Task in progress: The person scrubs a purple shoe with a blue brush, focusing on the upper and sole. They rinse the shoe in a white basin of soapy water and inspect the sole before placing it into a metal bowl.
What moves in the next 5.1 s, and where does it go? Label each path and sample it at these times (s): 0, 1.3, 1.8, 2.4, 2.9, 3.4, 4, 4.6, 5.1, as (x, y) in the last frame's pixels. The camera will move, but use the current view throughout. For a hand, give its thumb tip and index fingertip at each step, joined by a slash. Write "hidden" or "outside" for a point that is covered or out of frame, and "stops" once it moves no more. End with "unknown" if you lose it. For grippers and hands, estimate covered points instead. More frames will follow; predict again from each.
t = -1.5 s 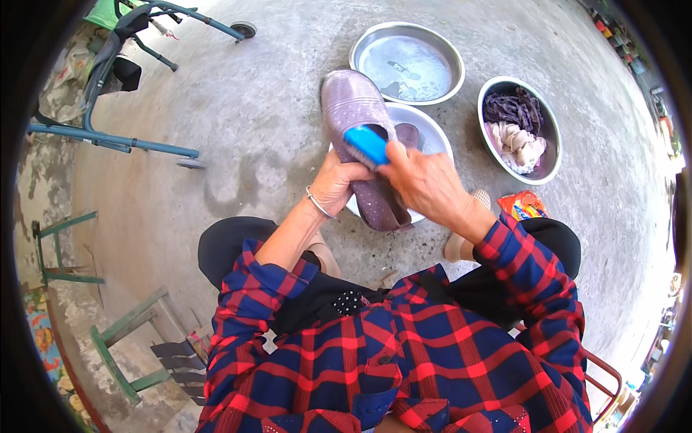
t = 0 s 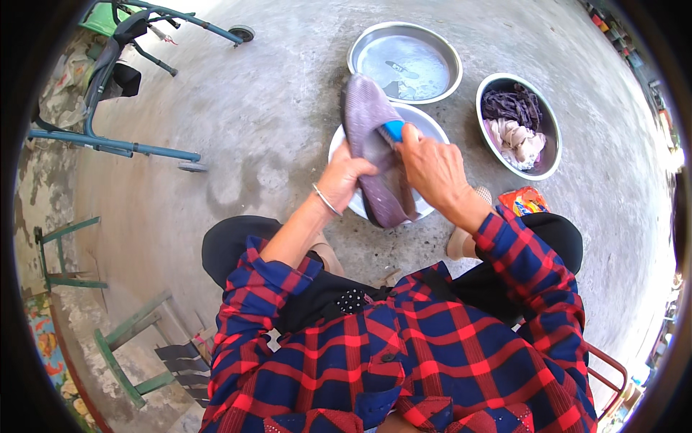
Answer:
purple dotted shoe: (375, 149) (373, 172) (370, 178) (371, 177) (375, 182) (371, 175) (368, 177) (371, 173) (365, 169)
blue scrub brush: (396, 131) (392, 105) (385, 125) (376, 137) (383, 118) (394, 109) (421, 109) (414, 102) (395, 130)
left hand: (374, 167)/(376, 133) (376, 162)/(383, 152) (374, 167)/(379, 157) (375, 166)/(381, 159) (379, 171)/(385, 162) (374, 171)/(380, 161) (369, 171)/(376, 160) (371, 168)/(375, 154) (366, 163)/(369, 150)
right hand: (398, 147)/(414, 145) (406, 128)/(421, 122) (399, 147)/(420, 141) (393, 160)/(411, 149) (395, 145)/(415, 140) (406, 131)/(425, 126) (428, 137)/(447, 136) (423, 120)/(439, 125) (412, 147)/(430, 140)

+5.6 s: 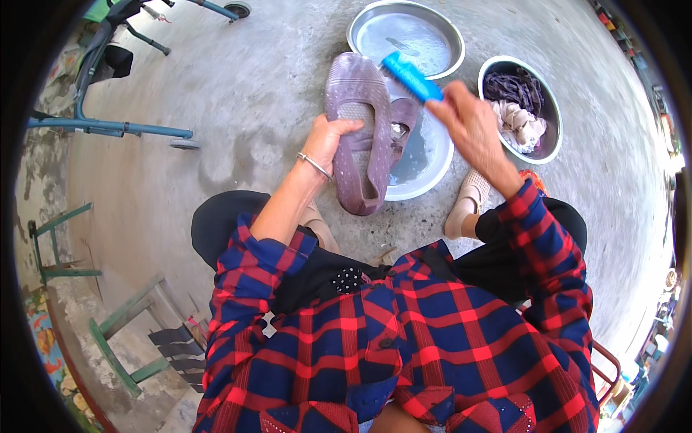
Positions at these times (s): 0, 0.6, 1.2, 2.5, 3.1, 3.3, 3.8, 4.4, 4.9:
purple dotted shoe: (359, 134) (348, 125) (357, 126) (382, 136) (380, 136) (381, 138) (382, 137) (361, 117) (360, 118)
blue scrub brush: (414, 79) (394, 106) (403, 93) (408, 84) (386, 117) (385, 126) (386, 116) (380, 146) (387, 129)
left hand: (360, 123)/(365, 114) (345, 109)/(351, 104) (347, 112)/(359, 104) (359, 107)/(389, 113) (357, 121)/(384, 116) (356, 119)/(385, 123) (363, 122)/(387, 116) (344, 105)/(372, 105) (340, 104)/(363, 101)
right hand: (428, 104)/(447, 102) (416, 126)/(434, 119) (416, 115)/(437, 114) (427, 119)/(440, 110) (414, 133)/(428, 123) (413, 147)/(428, 137) (414, 133)/(431, 125) (408, 162)/(430, 152) (409, 147)/(427, 145)

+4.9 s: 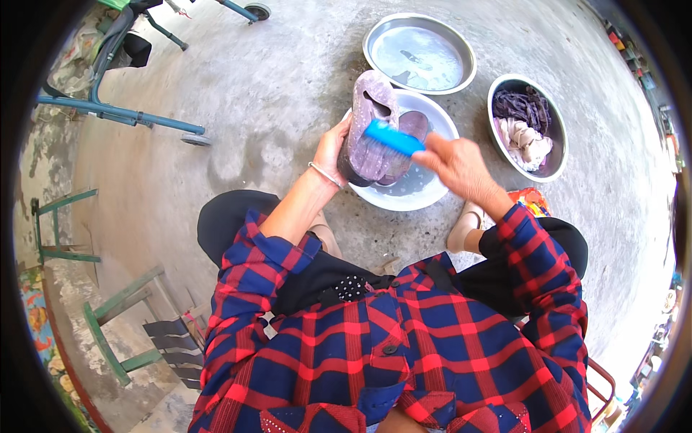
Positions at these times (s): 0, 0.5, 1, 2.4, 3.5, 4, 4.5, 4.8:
purple dotted shoe: (370, 128) (359, 111) (361, 102) (391, 171) (395, 168) (399, 172) (398, 175) (392, 171)
blue scrub brush: (396, 140) (404, 127) (406, 130) (403, 147) (425, 118) (401, 140) (431, 117) (421, 125)
left hand: (352, 113)/(373, 111) (339, 101)/(356, 90) (332, 93)/(373, 92) (391, 183)/(394, 166) (389, 184)/(394, 168) (396, 188)/(402, 170) (395, 186)/(401, 169) (391, 182)/(395, 165)
right hand: (416, 158)/(433, 157) (422, 151)/(441, 156) (422, 154)/(441, 154) (417, 159)/(437, 157) (425, 148)/(445, 151) (416, 158)/(437, 153) (430, 145)/(450, 145) (422, 153)/(444, 152)

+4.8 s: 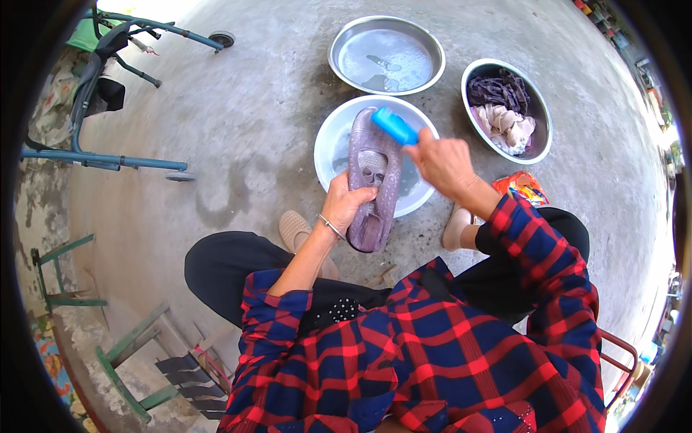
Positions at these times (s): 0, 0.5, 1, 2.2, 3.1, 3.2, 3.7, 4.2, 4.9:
purple dotted shoe: (374, 179) (359, 173) (358, 167) (383, 179) (370, 181) (374, 180) (360, 175) (337, 159) (336, 149)
blue scrub brush: (397, 128) (382, 166) (396, 133) (403, 108) (387, 147) (402, 121) (377, 166) (379, 190) (382, 151)
left hand: (374, 191)/(376, 173) (363, 185)/(361, 167) (354, 176)/(358, 163) (377, 193)/(384, 170) (364, 192)/(372, 175) (366, 193)/(375, 175) (360, 185)/(364, 166) (334, 167)/(341, 156) (331, 148)/(344, 141)
right hand: (401, 156)/(424, 152) (400, 177)/(421, 170) (408, 158)/(426, 150) (410, 135)/(431, 130) (401, 163)/(423, 156) (407, 150)/(428, 146) (395, 177)/(416, 169) (401, 202)/(420, 191) (400, 175)/(420, 162)

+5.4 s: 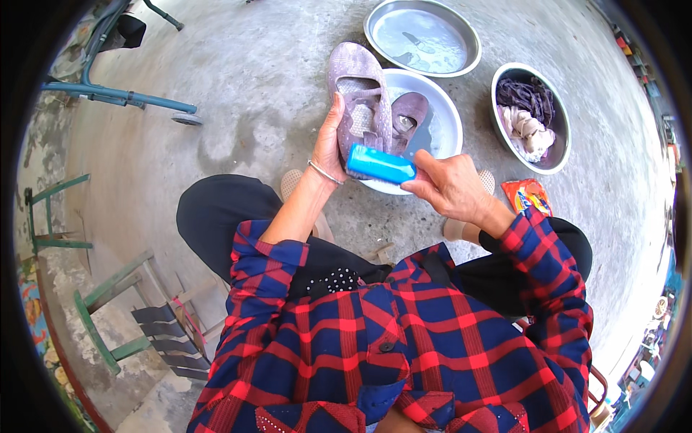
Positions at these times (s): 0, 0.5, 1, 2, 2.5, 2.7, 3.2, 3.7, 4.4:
purple dotted shoe: (360, 113) (365, 111) (371, 109) (382, 117) (382, 154) (393, 142) (382, 137) (389, 130) (391, 146)
blue scrub brush: (383, 166) (408, 115) (398, 131) (406, 101) (406, 164) (405, 165) (442, 109) (435, 90) (422, 97)
left hand: (339, 96)/(372, 99) (347, 105)/(371, 103) (377, 131)/(374, 105) (406, 154)/(393, 117) (366, 121)/(393, 123) (347, 121)/(384, 121) (352, 108)/(376, 107) (364, 112)/(373, 94) (365, 115)/(394, 114)
right hand: (409, 177)/(430, 166) (418, 141)/(442, 139) (416, 144)/(434, 158) (402, 113)/(404, 117) (407, 187)/(424, 160) (421, 180)/(439, 156) (464, 128)/(483, 135) (445, 108)/(454, 132) (421, 114)/(443, 124)

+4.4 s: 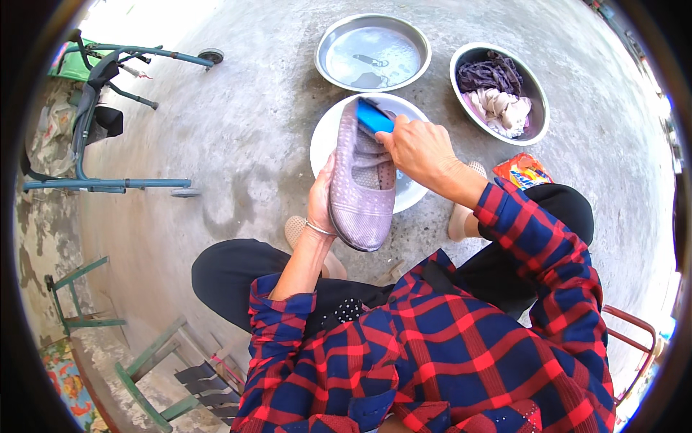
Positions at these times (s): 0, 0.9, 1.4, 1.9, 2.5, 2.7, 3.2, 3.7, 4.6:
purple dotted shoe: (362, 173) (358, 179) (354, 172) (348, 178) (350, 172) (352, 169) (353, 171) stops
blue scrub brush: (376, 119) (360, 127) (373, 139) (354, 139) (370, 139) (359, 147) (361, 146) (372, 144) (375, 145)
left hand: (330, 153)/(358, 143) (325, 157)/(350, 148) (340, 158)/(339, 136) (317, 157)/(344, 149) (327, 151)/(332, 131) (326, 152)/(344, 138) (328, 152)/(343, 138) (325, 153)/(343, 139) (322, 153)/(353, 148)
right hand: (379, 135)/(405, 137) (369, 144)/(395, 144) (379, 154)/(390, 158) (372, 158)/(381, 157) (378, 164)/(385, 159) (365, 160)/(384, 164) (363, 164)/(385, 169) (383, 161)/(405, 161) (406, 151)/(427, 153)

